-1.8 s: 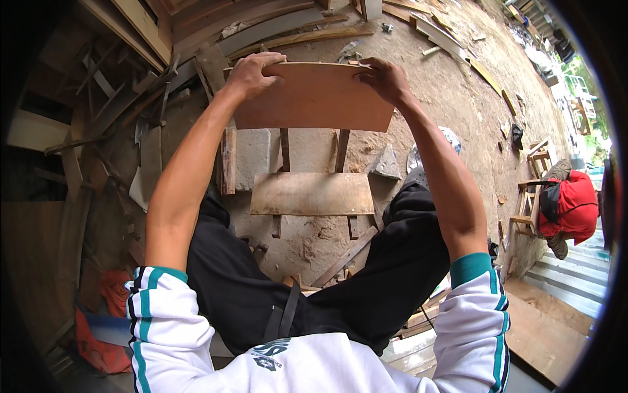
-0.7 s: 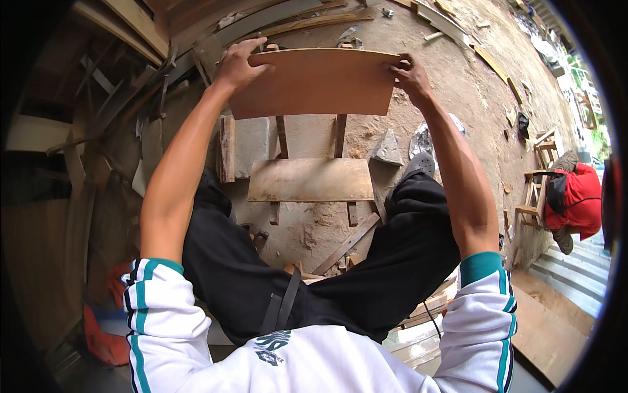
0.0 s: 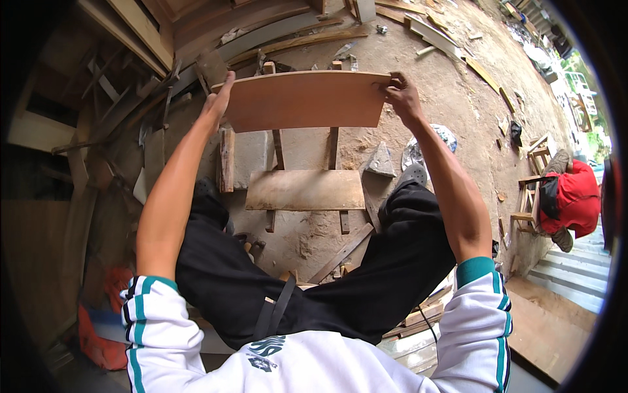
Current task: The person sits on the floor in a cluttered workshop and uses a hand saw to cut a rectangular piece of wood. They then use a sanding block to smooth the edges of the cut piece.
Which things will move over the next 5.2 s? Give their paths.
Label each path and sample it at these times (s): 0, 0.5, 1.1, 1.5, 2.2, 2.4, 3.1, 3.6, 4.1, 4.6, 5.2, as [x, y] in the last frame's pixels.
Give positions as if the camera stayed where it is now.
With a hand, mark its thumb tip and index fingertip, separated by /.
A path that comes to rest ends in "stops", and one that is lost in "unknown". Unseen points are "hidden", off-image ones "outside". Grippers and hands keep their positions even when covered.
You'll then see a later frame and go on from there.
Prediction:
reddish-brown plywood panels: [304, 100] [292, 117] [388, 155] [379, 182] [374, 209] [380, 215] [270, 274] [292, 272] [301, 280] [300, 296] [404, 232]
wooden frame with plank and legs: [305, 190] [305, 190] [305, 190] [305, 190] [296, 189] [301, 193] [296, 216] [293, 222] [287, 231] [285, 231] [256, 235]
left hand: [233, 76]/[234, 96] [178, 108]/[185, 105] [264, 127]/[249, 130] [291, 103]/[277, 99] [283, 99]/[279, 111] [293, 104]/[287, 116] [293, 132]/[286, 137] [304, 155]/[290, 158] [270, 173]/[257, 172] [265, 180]/[254, 181] [227, 205]/[219, 202]
right hand: [377, 86]/[382, 77] [371, 128]/[376, 107] [485, 141]/[482, 135] [478, 161]/[476, 154] [480, 180]/[477, 165] [488, 192]/[487, 176] [282, 273]/[277, 264] [301, 280]/[305, 272] [306, 284]/[305, 273] [330, 305]/[318, 296] [447, 235]/[454, 216]

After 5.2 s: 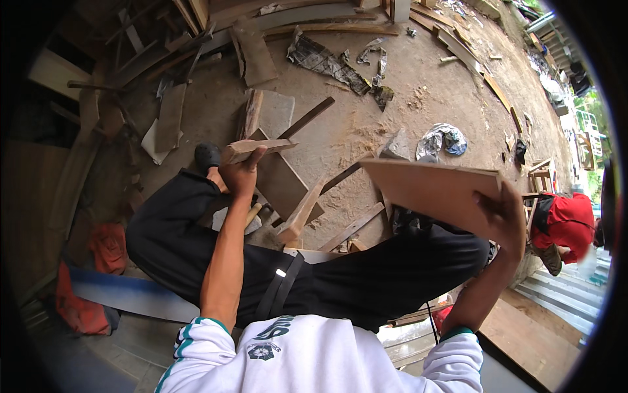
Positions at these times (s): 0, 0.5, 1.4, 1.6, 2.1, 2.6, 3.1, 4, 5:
reddish-brown plywood panels: [437, 193] [426, 166] [333, 142] [319, 8] [419, 61] [490, 124] [462, 132] [393, 106] [300, 139]
wooden frame with plank and legs: [283, 185] [236, 197] [124, 184] [134, 164] [210, 125] [331, 90] [333, 131] [155, 130] [193, 132]
left hand: [262, 146]/[251, 145] [171, 112]/[176, 118] [47, 120]/[41, 137] [60, 99]/[52, 114] unknown
right hand: [475, 197]/[481, 182] [465, 150]/[465, 137] [380, 135]/[369, 112] [375, 12]/[381, 9] [456, 56]/[460, 50] [517, 123]/[517, 121] [501, 131]/[496, 117] [410, 75]/[411, 69] [326, 128]/[331, 122]

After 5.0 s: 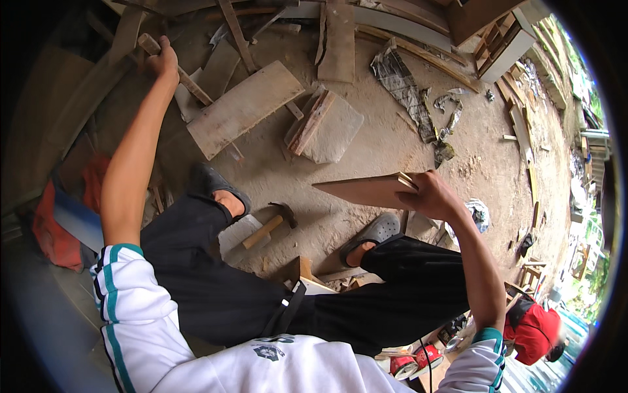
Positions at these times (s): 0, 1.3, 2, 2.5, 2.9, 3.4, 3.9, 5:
reddish-brown plywood panels: [371, 191] [382, 180] [393, 182] [377, 212] [369, 227] [357, 229] [353, 236] [437, 183]
wooden frame with plank and legs: [245, 108] [249, 131] [247, 116] stops
claw hammer with wooden handle: [265, 231] [265, 231] [265, 231] [265, 231] [265, 231] [273, 221] [273, 223] [238, 206]
left hand: [166, 36]/[163, 47] [243, 15]/[238, 23] [253, 124]/[241, 114] [264, 189]/[264, 187] [266, 209]/[260, 214] [268, 231]/[256, 219] [272, 233]/[260, 229] [241, 220]/[236, 228]
right hand: [403, 196]/[409, 190] [411, 188]/[410, 176] [420, 188]/[424, 178] [401, 210]/[404, 200] [387, 229]/[387, 218] [385, 243]/[376, 228] [395, 243]/[394, 227] [446, 169]/[455, 152]

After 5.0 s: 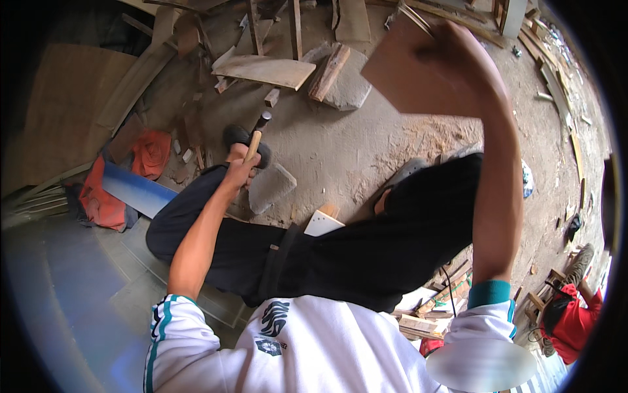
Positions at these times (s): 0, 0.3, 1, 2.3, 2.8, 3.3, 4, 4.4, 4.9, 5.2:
reddish-brown plywood panels: [417, 74] [381, 73] [423, 87] [410, 105] [410, 98] [429, 79] [386, 79] [379, 78] [437, 121] [466, 137]
claw hammer with wooden handle: [255, 142] [258, 147] [280, 140] [327, 127] [327, 127] [327, 127] [327, 127] [327, 127] hidden hidden
short wooden block: [330, 72] [330, 72] [330, 72] [332, 80] [320, 78] [277, 123] [276, 130] stops
left hand: [258, 156]/[255, 166] [259, 162]/[248, 167] [276, 143]/[269, 139] [327, 110]/[310, 101] [315, 101]/[299, 99] [267, 146]/[255, 137] [277, 142]/[266, 142] [362, 74]/[351, 55] [424, 112]/[419, 101] [451, 126]/[448, 115]
right hand: [417, 53]/[426, 42] [388, 60]/[385, 45] [439, 86]/[440, 80] [428, 111]/[425, 103] [429, 93]/[434, 84] [453, 66]/[458, 55] [411, 69]/[410, 53] [403, 65]/[400, 50] [459, 104]/[459, 85] [497, 158]/[508, 133]

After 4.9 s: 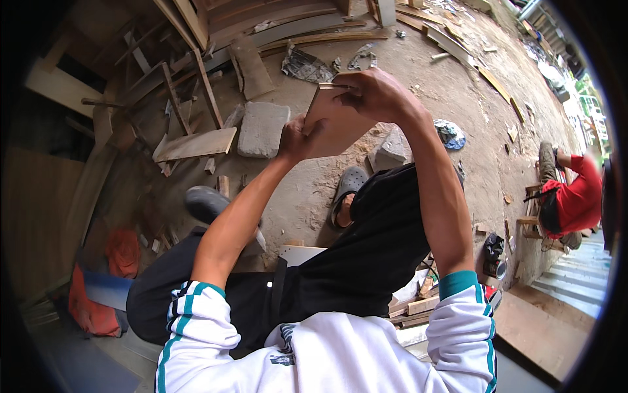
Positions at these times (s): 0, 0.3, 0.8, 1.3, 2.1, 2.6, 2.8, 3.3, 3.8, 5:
reddish-brown plywood panels: [336, 123] [361, 121] [403, 111] [420, 86] [334, 69] [345, 40] [366, 28] [340, 0] outside [345, 60]
hand saw with wooden handle: hidden hidden [420, 178] [420, 178] [411, 205] [429, 205] [448, 204] [464, 217] [472, 181] [421, 86]
left hand: [326, 122]/[320, 116] [346, 120]/[342, 114] [360, 56]/[359, 61] [420, 85]/[422, 91] [319, 64]/[321, 66] [326, 39]/[328, 41] [345, 22]/[349, 24] [314, 1]/outside outside [358, 91]/[358, 90]
right hand: [341, 99]/[336, 87] [392, 121]/[394, 99] [438, 135]/[434, 115] [446, 125]/[446, 96] [406, 243]/[408, 239] [434, 238]/[434, 237] [455, 235]/[456, 232] [483, 223]/[484, 222] [495, 191]/[500, 195] [396, 80]/[405, 81]

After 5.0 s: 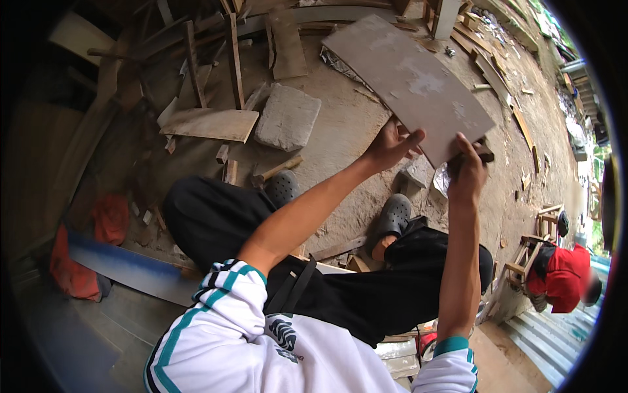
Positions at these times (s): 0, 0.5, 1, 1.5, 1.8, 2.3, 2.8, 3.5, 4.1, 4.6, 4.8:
reddish-brown plywood panels: [412, 86] [435, 133] [450, 146] [445, 133] [437, 125] [443, 134] [426, 141] [401, 162] [365, 123] [345, 138] [350, 140]
hand saw with wooden handle: [483, 152] [498, 183] [506, 194] [505, 186] [506, 180] [499, 169] [482, 139] [471, 132] [497, 194] [491, 193] [488, 197]
square grey concrete slab: [289, 117] [288, 118] [298, 123] [326, 135] [325, 136] [342, 151] stops
left hand: [417, 130]/[411, 120] [294, 118]/[268, 107] [303, 119]/[269, 109] [329, 135]/[298, 121] [328, 138]/[300, 118] [325, 162]/[308, 145] [307, 122]/[302, 120] [402, 149]/[407, 125] [395, 134]/[407, 132] [367, 159]/[376, 153] [369, 158]/[377, 154]
right hand: [460, 134]/[466, 137] [481, 171]/[488, 171] [489, 182]/[496, 186] [489, 174]/[495, 176] [487, 167]/[495, 171] [483, 163]/[488, 169] [463, 163]/[471, 166] [457, 170]/[464, 168] [492, 210]/[489, 209] [490, 217]/[490, 211] [488, 220]/[488, 217]

